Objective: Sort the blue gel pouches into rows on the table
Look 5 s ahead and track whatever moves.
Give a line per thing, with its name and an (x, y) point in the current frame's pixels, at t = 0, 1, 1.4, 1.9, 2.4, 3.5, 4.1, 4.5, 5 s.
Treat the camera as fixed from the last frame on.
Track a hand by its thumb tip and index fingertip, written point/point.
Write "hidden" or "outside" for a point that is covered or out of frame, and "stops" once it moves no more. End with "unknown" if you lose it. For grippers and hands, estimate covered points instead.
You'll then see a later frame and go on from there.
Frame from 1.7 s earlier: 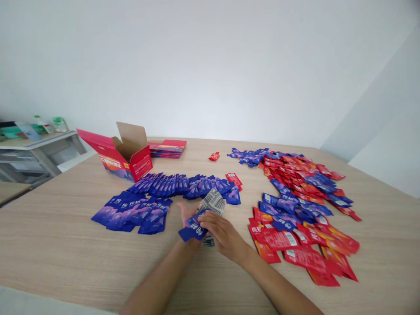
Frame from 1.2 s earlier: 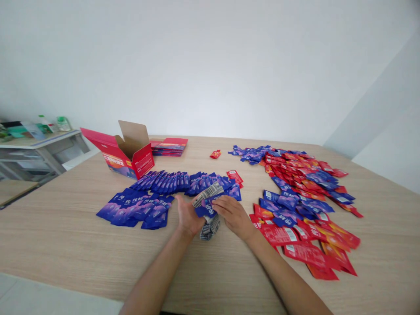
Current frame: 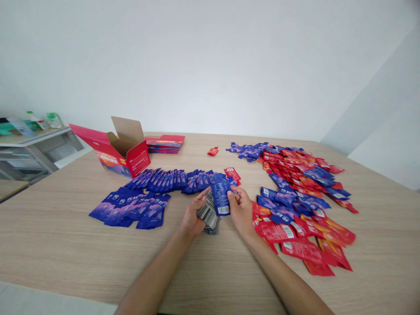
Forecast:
striped grey cloth: (209, 213) (210, 211) (212, 213) (210, 219) (212, 224) (211, 213) (211, 223) (208, 213) (208, 214)
blue gel pouch: (221, 195) (226, 191) (221, 193) (214, 192) (212, 194) (222, 192) (210, 201) (211, 205) (216, 207)
left hand: (207, 196)/(211, 187) (207, 194)/(206, 186) (208, 197)/(208, 187) (211, 200)/(209, 189) (215, 199)/(213, 196) (210, 202)/(210, 197) (203, 193)/(215, 195) (205, 196)/(207, 197) (206, 194)/(204, 197)
right hand: (229, 191)/(230, 188) (235, 188)/(233, 192) (231, 192)/(223, 192) (213, 202)/(219, 187) (212, 206)/(218, 188) (221, 196)/(221, 196) (210, 211)/(206, 199) (211, 216)/(205, 207) (214, 208)/(219, 206)

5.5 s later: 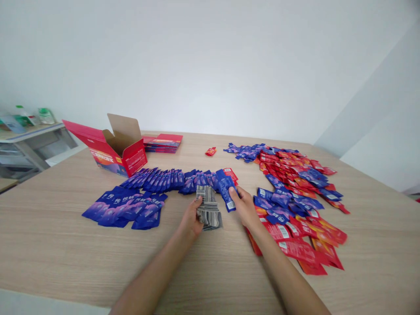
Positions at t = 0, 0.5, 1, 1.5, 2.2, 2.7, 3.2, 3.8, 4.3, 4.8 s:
striped grey cloth: (209, 208) (211, 207) (212, 208) (212, 210) (211, 211) (212, 216) stops
blue gel pouch: (226, 191) (225, 187) (226, 185) (225, 187) (218, 194) (217, 195) (218, 190) (181, 204) (158, 212) (170, 214)
right hand: (229, 188)/(229, 197) (228, 190)/(225, 193) (231, 188)/(225, 192) (231, 189)/(226, 197) (222, 201)/(217, 197) (221, 204)/(219, 204) (221, 198)/(220, 200) (229, 191)/(227, 191) (264, 197)/(266, 191) (256, 193)/(262, 194)

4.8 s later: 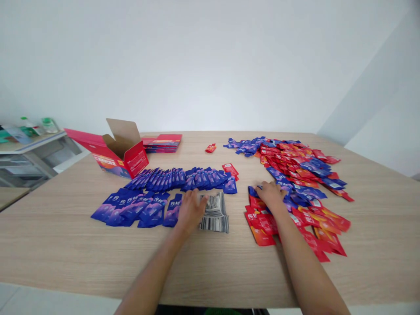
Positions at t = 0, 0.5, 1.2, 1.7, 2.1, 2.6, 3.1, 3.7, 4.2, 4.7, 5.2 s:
striped grey cloth: (214, 213) (215, 214) (212, 221) (206, 209) (208, 224) (198, 199) (204, 198) (207, 214) (193, 190) (207, 219) (213, 224)
blue gel pouch: (264, 188) (266, 184) (205, 193) (198, 201) (201, 205) (197, 210) (193, 209) (196, 201) (194, 205) (202, 202) (209, 202)
left hand: (204, 195)/(196, 189) (215, 207)/(205, 199) (213, 205)/(213, 204) (203, 198)/(208, 200) (188, 193)/(213, 195) (176, 189)/(203, 188) (178, 190)/(208, 190) (183, 195)/(216, 196) (170, 190)/(199, 183) (193, 194)/(218, 192) (198, 195)/(222, 195)
right hand: (256, 187)/(263, 187) (265, 181)/(263, 183) (217, 200)/(209, 196) (208, 219)/(204, 216) (208, 209)/(206, 192) (200, 248)/(194, 205) (201, 239)/(197, 206) (213, 224)/(204, 197) (211, 241)/(199, 209) (212, 228)/(203, 195) (211, 202)/(210, 186)

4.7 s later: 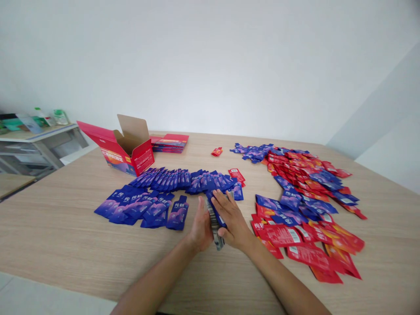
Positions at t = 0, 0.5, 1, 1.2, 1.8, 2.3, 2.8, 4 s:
striped grey cloth: (217, 226) (223, 231) (221, 231) (210, 218) (212, 218) (205, 205) (209, 215) (216, 227)
blue gel pouch: (216, 207) (221, 208) (220, 205) (217, 202) (216, 207) (214, 215) (221, 219) (222, 204)
left hand: (201, 197)/(226, 197) (205, 199)/(230, 200) (197, 195)/(225, 196) (187, 191)/(217, 192) (208, 196)/(219, 196) (196, 190)/(211, 189) (205, 194)/(219, 196) (223, 206)/(223, 205)
right hand: (220, 235)/(211, 200) (218, 208)/(218, 190) (217, 208)/(215, 196) (216, 210)/(212, 199) (213, 223)/(210, 200) (214, 226)/(205, 205) (222, 212)/(226, 188) (227, 205)/(225, 192)

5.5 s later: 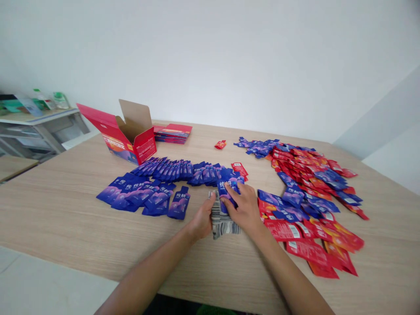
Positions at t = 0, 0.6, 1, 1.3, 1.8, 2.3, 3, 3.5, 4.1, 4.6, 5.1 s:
striped grey cloth: (221, 220) (219, 220) (208, 205) (217, 217) (214, 211) (209, 205) (218, 193) (204, 191) (226, 228) (227, 226) (225, 221)
blue gel pouch: (227, 195) (226, 193) (217, 194) (226, 196) (221, 192) (210, 189) (200, 197) (225, 205) (245, 179) (245, 178) (236, 181)
left hand: (216, 192)/(229, 195) (213, 189)/(228, 192) (200, 180)/(215, 184) (211, 188)/(227, 193) (208, 186)/(224, 191) (195, 183)/(211, 184) (202, 192)/(208, 194) (188, 178)/(205, 175) (220, 195)/(231, 209) (229, 205)/(228, 208) (227, 200)/(224, 203)
right hand: (223, 197)/(223, 184) (222, 197)/(223, 183) (219, 205)/(212, 193) (226, 203)/(220, 189) (214, 209)/(222, 187) (218, 206)/(217, 192) (212, 213)/(206, 200) (234, 200)/(226, 202) (250, 183)/(247, 172) (247, 183)/(247, 172) (238, 186)/(238, 177)

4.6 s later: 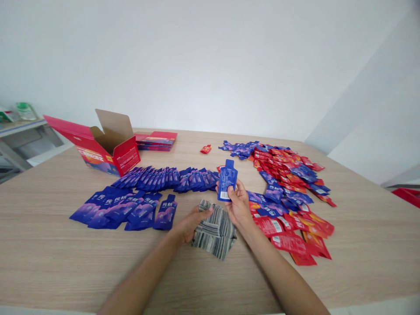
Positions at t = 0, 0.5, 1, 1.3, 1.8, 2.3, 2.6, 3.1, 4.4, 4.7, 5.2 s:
striped grey cloth: (215, 230) (212, 225) (212, 227) (212, 230) (212, 230) (211, 231) (210, 231) (213, 235) (204, 229) stops
blue gel pouch: (228, 181) (220, 184) (217, 187) (214, 188) (213, 187) (212, 188) (212, 188) (218, 187) (210, 214) (210, 209) (209, 206)
left hand: (215, 209)/(214, 212) (212, 204)/(211, 208) (216, 208)/(211, 207) (216, 209)/(211, 209) (214, 208)/(212, 207) (214, 208)/(211, 207) (213, 208)/(211, 206) (212, 218)/(208, 216) (209, 203)/(202, 212) stops
right hand: (230, 185)/(229, 175) (222, 189)/(222, 180) (218, 191)/(219, 183) (211, 199)/(215, 183) (211, 198)/(211, 189) (210, 197)/(210, 189) (209, 196)/(210, 190) (216, 192)/(217, 186) (209, 200)/(205, 198) (212, 199)/(208, 197) (209, 199)/(210, 198)

